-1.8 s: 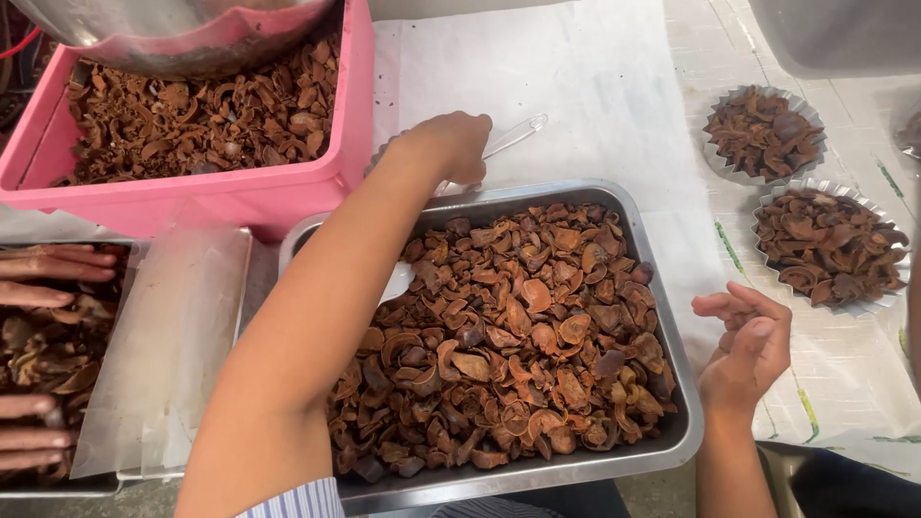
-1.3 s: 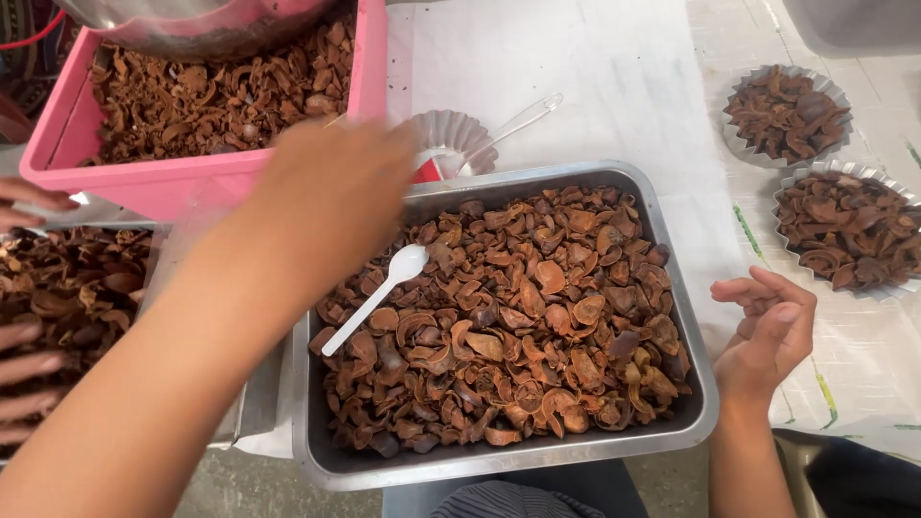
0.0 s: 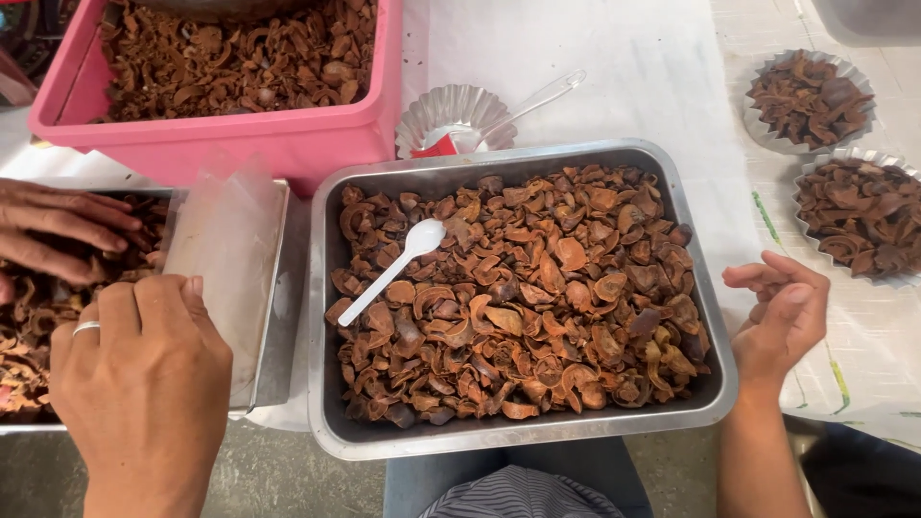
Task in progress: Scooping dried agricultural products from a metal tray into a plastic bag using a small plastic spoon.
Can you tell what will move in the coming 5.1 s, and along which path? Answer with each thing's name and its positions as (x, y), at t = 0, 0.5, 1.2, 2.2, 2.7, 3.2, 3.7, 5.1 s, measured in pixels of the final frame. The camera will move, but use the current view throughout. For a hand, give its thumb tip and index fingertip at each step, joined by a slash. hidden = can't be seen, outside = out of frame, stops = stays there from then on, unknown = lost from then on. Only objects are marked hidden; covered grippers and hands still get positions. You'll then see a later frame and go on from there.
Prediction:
clear plastic zip bag: (223, 266) (262, 199) (607, 119) (587, 212) (561, 208) (564, 208) (568, 195) (549, 213)
left hand: (182, 266)/(167, 310) (147, 287)/(135, 291) (548, 247)/(535, 233) (431, 169)/(509, 144) (492, 183)/(501, 183) (492, 175)/(515, 185) (499, 196)/(511, 192) (523, 225)/(518, 155)
right hand: (803, 288)/(771, 258) (758, 226)/(754, 189) (572, 206)/outside (625, 149)/(639, 140) (541, 195)/(561, 60) (506, 281)/(538, 106) (509, 275)/(567, 95) (496, 290)/(498, 178)

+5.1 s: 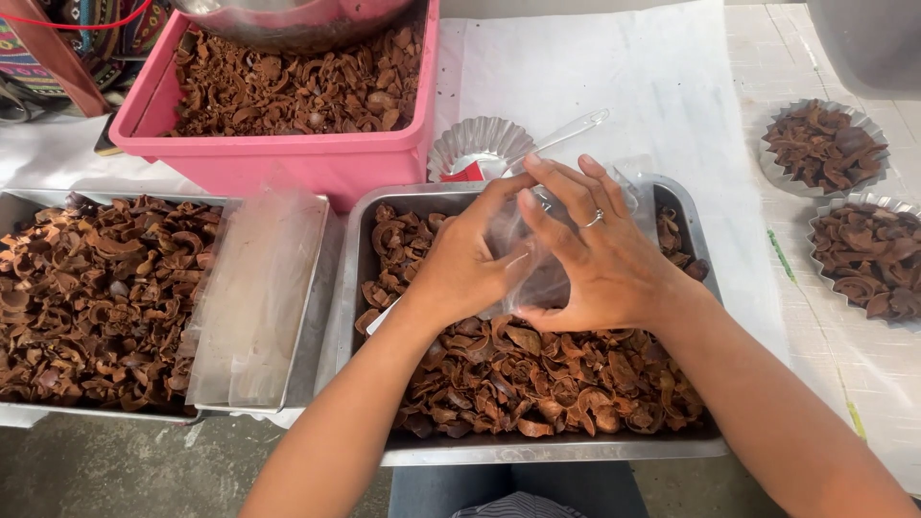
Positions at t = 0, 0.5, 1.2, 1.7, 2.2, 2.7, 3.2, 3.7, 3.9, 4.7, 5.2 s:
white plastic spoon: (383, 318) (383, 318) (383, 318) (415, 286) (442, 259) (428, 255) (487, 255) (493, 257) (465, 254) (538, 256) (597, 258)
clear plastic zip bag: (568, 237) (593, 240) (625, 215) (766, 180) (600, 233) (601, 224) (623, 211) (597, 234) (584, 233) (602, 218) (602, 230)
left hand: (544, 246)/(543, 182) (568, 278)/(568, 264) (524, 214)/(550, 233) (495, 246)/(490, 244) (419, 298)/(419, 274) (435, 300)/(402, 258) (468, 254)/(468, 260) (454, 251)/(470, 260) (419, 248)/(425, 258) (563, 269)/(577, 257) (530, 263)/(536, 237)
right hand: (513, 309)/(525, 202) (530, 298)/(529, 213) (602, 266)/(612, 162) (899, 212)/(750, 56) (590, 292)/(620, 156) (592, 273)/(623, 156) (617, 259)/(640, 148) (600, 272)/(616, 169) (597, 277)/(599, 172) (556, 291)/(612, 161) (565, 265)/(629, 167)

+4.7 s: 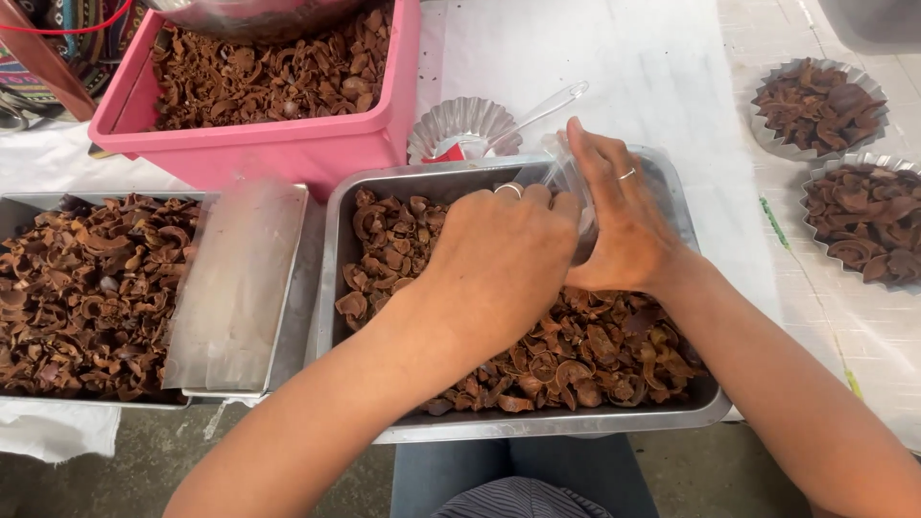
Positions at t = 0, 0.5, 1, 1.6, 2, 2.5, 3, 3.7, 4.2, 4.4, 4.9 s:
white plastic spoon: (480, 219) (530, 216) (425, 223) (465, 221) (459, 220) (482, 195) (415, 204) (452, 216) (479, 234) (462, 239) (493, 201)
left hand: (536, 243)/(549, 230) (497, 237)/(503, 209) (395, 237)/(398, 227) (447, 224)/(455, 235) (432, 222)/(446, 229) (454, 202)/(463, 221) (384, 225)/(380, 205) (442, 215)/(452, 223) (456, 230)/(472, 239) (435, 234)/(454, 243) (460, 218)/(483, 192)
right hand: (537, 268)/(578, 129) (543, 240)/(592, 132) (565, 232)/(604, 116) (564, 236)/(598, 115) (561, 236)/(599, 116) (551, 254)/(585, 130) (557, 244)/(597, 124) (561, 234)/(597, 114) (556, 242)/(591, 123) (557, 243)/(591, 122) (555, 257)/(581, 132)

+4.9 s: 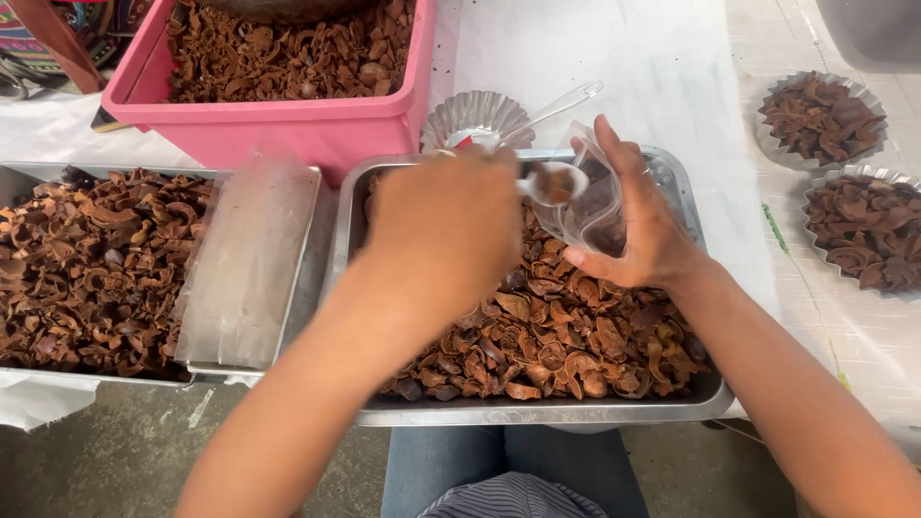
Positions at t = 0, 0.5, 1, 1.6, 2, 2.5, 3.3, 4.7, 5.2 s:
white plastic spoon: (528, 186) (443, 196) (526, 249) (462, 221) (517, 195) (526, 202) (500, 148) (483, 214) (476, 184)
clear plastic zip bag: (583, 194) (586, 180) (590, 181) (589, 181) (582, 193) (587, 191) (597, 176) stops
left hand: (482, 205)/(504, 183) (412, 212)/(410, 201) (512, 252)/(511, 261) (450, 217)/(443, 226) (506, 186)/(486, 201) (508, 197)/(489, 210) (474, 147)/(462, 173) (470, 213)/(471, 223) (454, 174)/(451, 202)
right hand: (569, 251)/(605, 127) (573, 238)/(616, 116) (574, 233)/(617, 114) (577, 234)/(616, 117) (565, 253)/(602, 128) (563, 249)/(602, 125) (583, 225)/(645, 107) (589, 219)/(640, 101) (578, 230)/(629, 111)

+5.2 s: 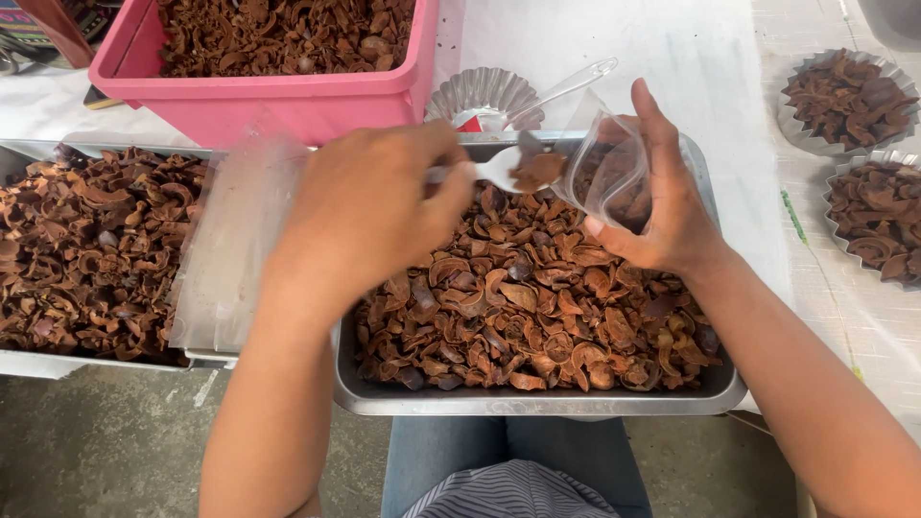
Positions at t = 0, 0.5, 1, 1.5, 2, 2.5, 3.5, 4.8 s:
white plastic spoon: (481, 171) (479, 157) (492, 200) (494, 191) (467, 182) (592, 137) (476, 199) (458, 182)
left hand: (458, 160)/(454, 190) (459, 163)/(436, 173) (484, 196)/(483, 200) (482, 193)/(476, 201) (454, 183)/(457, 196) (558, 138)/(546, 128) (468, 196)/(469, 198) (440, 183)/(440, 192)
right hand: (587, 220)/(646, 94) (586, 226)/(650, 98) (588, 219)/(649, 93) (588, 222)/(647, 93) (586, 223)/(645, 97) (581, 224)/(648, 93) (589, 227)/(628, 107) (591, 223)/(619, 111)

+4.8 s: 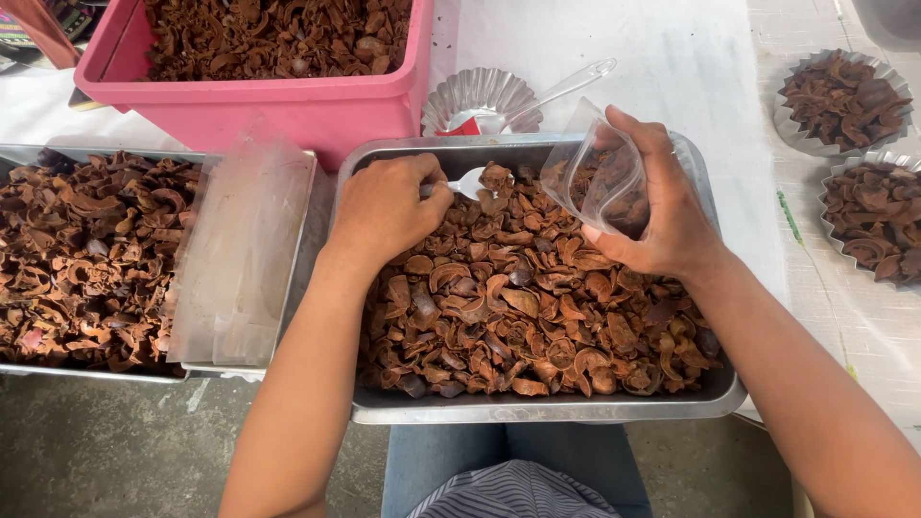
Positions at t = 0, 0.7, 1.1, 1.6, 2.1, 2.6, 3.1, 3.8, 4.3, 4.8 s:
white plastic spoon: (455, 187) (452, 178) (500, 182) (531, 164) (520, 134) (523, 158) (550, 195) (513, 144) (487, 118) (518, 151)
clear plastic zip bag: (597, 173) (595, 175) (595, 180) (587, 185) (726, 121) (635, 125) (625, 120) (643, 113) (591, 166) (579, 197)
left hand: (437, 188)/(437, 196) (433, 179)/(428, 185) (480, 186)/(478, 207) (501, 170)/(497, 188) (542, 162)/(516, 156) (528, 171)/(540, 167) (547, 184)/(570, 164) (530, 158)/(542, 115) (504, 125)/(535, 156) (540, 156)/(556, 122)
right hand: (590, 228)/(618, 117) (586, 227)/(613, 117) (579, 233)/(605, 121) (577, 236)/(605, 123) (778, 142)/outside (702, 107)/(624, 58) (721, 103)/(646, 100) (690, 122)/(649, 119) (600, 193)/(593, 152) (557, 292)/(563, 108)

